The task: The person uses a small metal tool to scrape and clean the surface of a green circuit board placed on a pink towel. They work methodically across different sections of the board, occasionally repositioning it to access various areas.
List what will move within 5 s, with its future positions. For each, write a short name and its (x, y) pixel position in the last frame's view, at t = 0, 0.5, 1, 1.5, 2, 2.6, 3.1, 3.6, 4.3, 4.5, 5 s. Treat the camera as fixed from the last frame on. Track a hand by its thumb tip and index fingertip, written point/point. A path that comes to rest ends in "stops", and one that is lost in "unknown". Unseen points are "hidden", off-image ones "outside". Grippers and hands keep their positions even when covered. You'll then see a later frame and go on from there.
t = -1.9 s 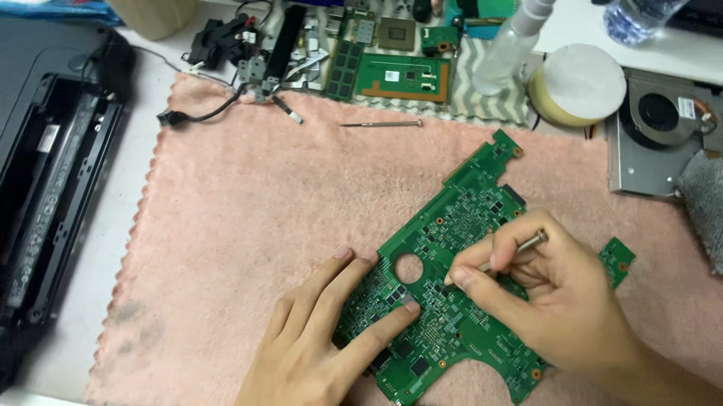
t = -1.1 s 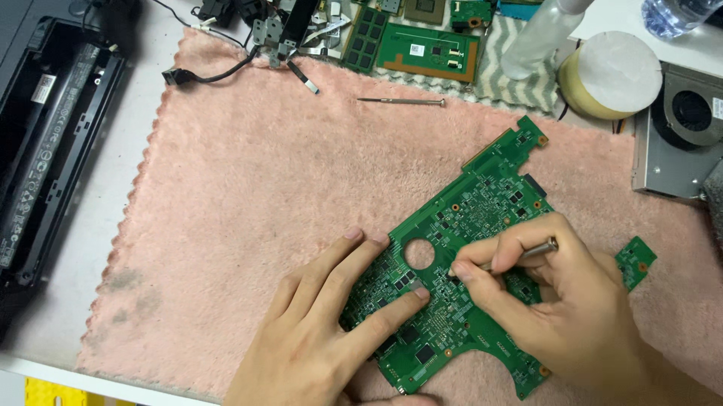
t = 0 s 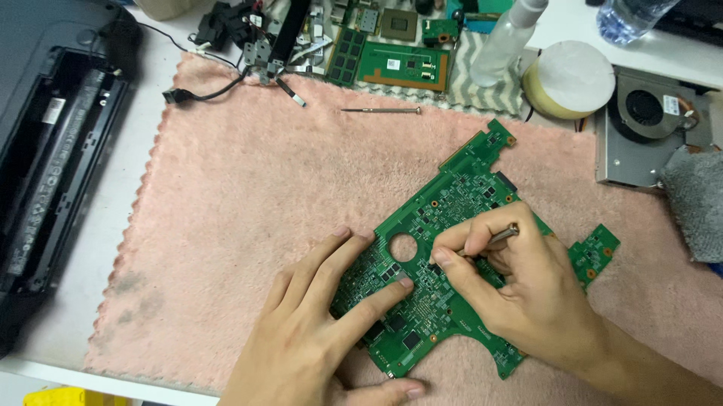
small metal precision screwdriver: (477, 247) (471, 237) (470, 231) (479, 233) (473, 240) stops
left hand: (424, 390)/(410, 283) (426, 405)/(411, 290) outside/(415, 295) outside/(418, 296) (428, 400)/(411, 287) (429, 401)/(410, 287) (428, 402)/(410, 286) (430, 402)/(411, 287) outside/(411, 290) stops
right hand: (445, 258)/(476, 248) (440, 252)/(469, 237) (439, 247)/(464, 234) (446, 247)/(478, 237) (440, 254)/(470, 242) stops

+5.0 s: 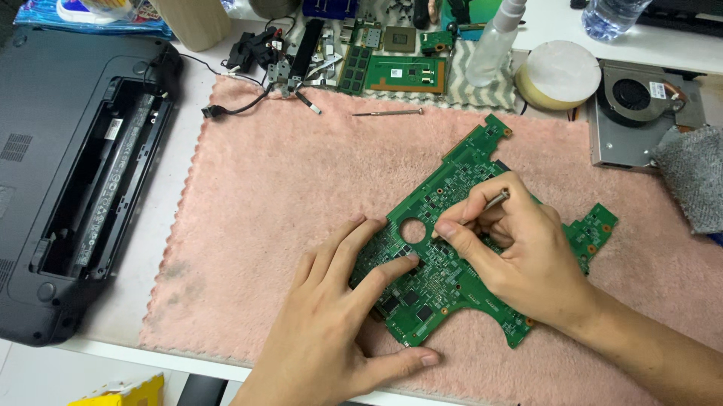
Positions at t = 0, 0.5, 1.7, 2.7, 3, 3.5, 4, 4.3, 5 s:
right hand: (446, 229)/(471, 218) (448, 232)/(473, 221) (448, 234)/(474, 223) (444, 236)/(472, 227) (442, 238)/(474, 227) (445, 241)/(475, 230) (444, 241)/(473, 231) (455, 237)/(481, 228) (452, 237)/(482, 226)

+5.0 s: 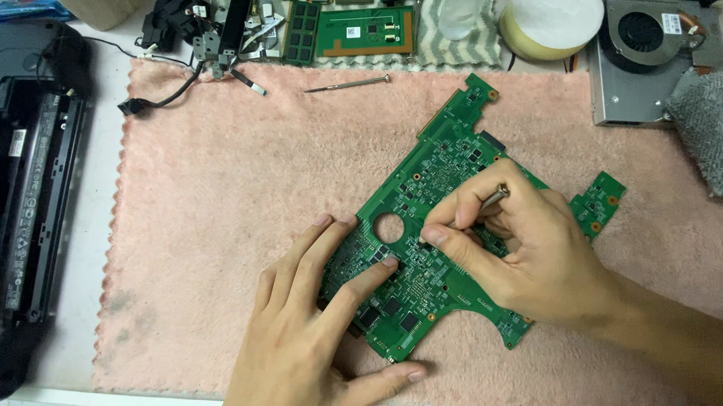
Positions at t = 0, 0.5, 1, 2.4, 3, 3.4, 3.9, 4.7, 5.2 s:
small metal precision screwdriver: (464, 218) (469, 217) (483, 209) (475, 227) (475, 232) (474, 233) (475, 231) (473, 236) (474, 237)
left hand: (431, 375)/(391, 262) (430, 373)/(393, 261) (362, 302)/(390, 261) (341, 289)/(369, 238) (353, 294)/(380, 251) (354, 293)/(380, 253) (355, 293)/(379, 252) (406, 340)/(378, 250) (408, 343)/(380, 250)
right hand: (433, 233)/(467, 219) (436, 232)/(469, 220) (454, 220)/(484, 211) (442, 242)/(470, 230) (443, 247)/(468, 234) (441, 249)/(466, 236) (446, 244)/(467, 232) (442, 251)/(463, 236) (442, 251)/(467, 239)

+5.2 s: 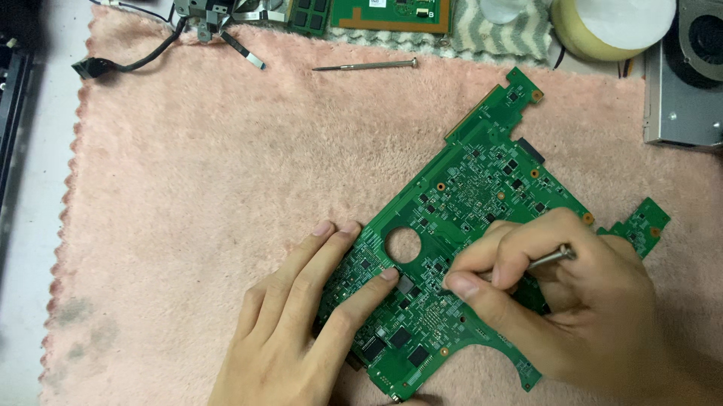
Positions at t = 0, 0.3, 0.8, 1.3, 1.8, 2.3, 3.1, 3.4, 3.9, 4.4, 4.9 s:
left hand: (419, 389)/(390, 273) (411, 378)/(390, 272) (421, 396)/(390, 274) (430, 399)/(391, 272) (425, 398)/(390, 271) (426, 398)/(389, 271) (424, 393)/(389, 273) (419, 386)/(389, 271) (426, 393)/(392, 271) (430, 403)/(392, 271) (428, 397)/(391, 271)
right hand: (464, 281)/(499, 273) (464, 286)/(494, 278) (461, 284)/(498, 279) (466, 279)/(499, 273) (469, 279)/(500, 270) (466, 278)/(498, 270) (475, 276)/(501, 269) (462, 284)/(497, 288) stops

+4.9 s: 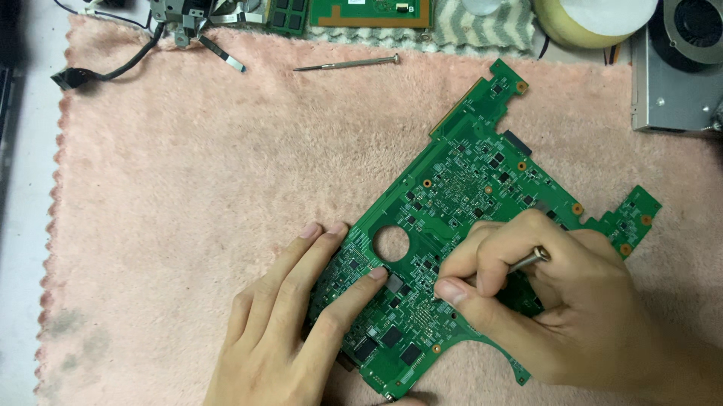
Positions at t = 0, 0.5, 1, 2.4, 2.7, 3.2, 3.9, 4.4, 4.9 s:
small metal precision screwdriver: (491, 276) (491, 273) (534, 278) (525, 283) (525, 283) (521, 284) (518, 282) (515, 279) (517, 272)
left hand: (419, 396)/(379, 271) (428, 403)/(380, 269) (347, 326)/(378, 270) (412, 396)/(378, 269) (400, 376)/(377, 270) (341, 322)/(376, 271) (341, 321)/(376, 270) (342, 320)/(378, 271) (349, 322)/(376, 270)
right hand: (448, 287)/(486, 288) (445, 284)/(491, 282) (481, 282)/(522, 267) (471, 282)/(514, 281) (468, 287)/(513, 278) (468, 285)/(506, 277) (462, 285)/(507, 279) (471, 284)/(500, 274) (467, 277)/(507, 275)

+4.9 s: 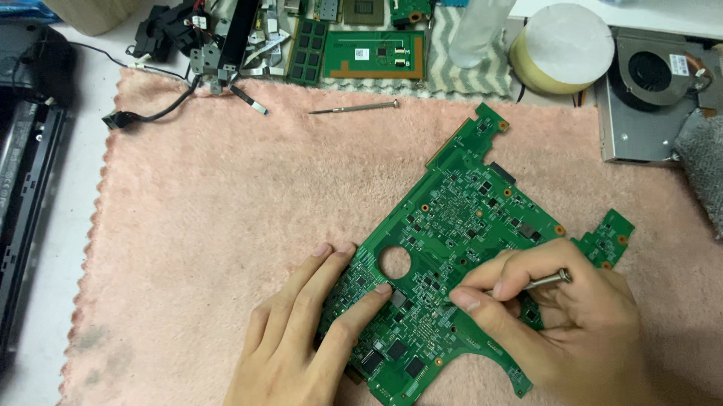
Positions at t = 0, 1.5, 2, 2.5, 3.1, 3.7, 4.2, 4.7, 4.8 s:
small metal precision screwdriver: (508, 289) (509, 290) (507, 292) (506, 292) (509, 288) (498, 307) (501, 278) stops
left hand: (359, 336)/(383, 288) (359, 320)/(385, 283) (355, 318)/(386, 283) (367, 334)/(384, 282) (369, 338)/(383, 287) (351, 332)/(380, 286) (349, 335)/(379, 287) (407, 385)/(381, 288) (419, 403)/(381, 287)
right hand: (465, 294)/(500, 291) (468, 292)/(498, 295) (464, 293)/(496, 297) (463, 291)/(494, 294) (459, 289)/(496, 288) (448, 311)/(486, 299) (464, 289)/(489, 282) (458, 288)/(486, 287) (457, 287)/(486, 285)

